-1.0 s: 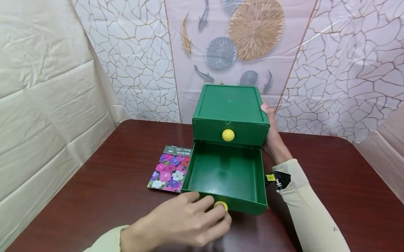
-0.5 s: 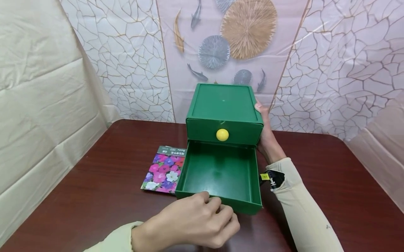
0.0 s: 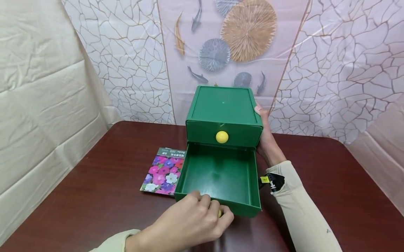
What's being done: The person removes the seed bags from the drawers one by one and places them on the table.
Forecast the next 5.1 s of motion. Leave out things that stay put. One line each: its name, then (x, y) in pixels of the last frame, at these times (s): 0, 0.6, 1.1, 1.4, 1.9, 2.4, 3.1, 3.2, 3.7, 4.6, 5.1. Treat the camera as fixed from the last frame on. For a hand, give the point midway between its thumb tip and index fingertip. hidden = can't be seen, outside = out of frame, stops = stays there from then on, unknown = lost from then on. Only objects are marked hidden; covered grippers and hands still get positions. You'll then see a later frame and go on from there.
green drawer with yellow knob: (218, 181) (220, 178) (219, 172) (220, 169) (221, 165) (222, 160) (222, 157) (222, 158) (224, 154) stops
left hand: (222, 209) (223, 204) (219, 189) (221, 185) (226, 183) (225, 174) (223, 166) (223, 166) (223, 161) (224, 159) (226, 158)

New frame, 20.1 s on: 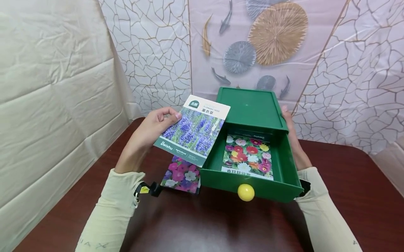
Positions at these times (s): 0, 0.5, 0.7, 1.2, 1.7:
lavender seed packet: (193, 131) (181, 122) (180, 127) (182, 143) (183, 153)
left hand: (185, 119) (175, 115) (175, 120) (177, 136) (178, 144)

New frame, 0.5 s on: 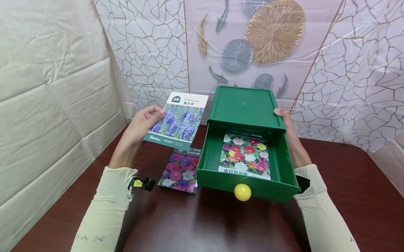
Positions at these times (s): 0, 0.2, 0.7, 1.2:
lavender seed packet: (177, 121) (176, 127) (179, 142) (180, 152)
left hand: (171, 115) (171, 120) (175, 135) (175, 143)

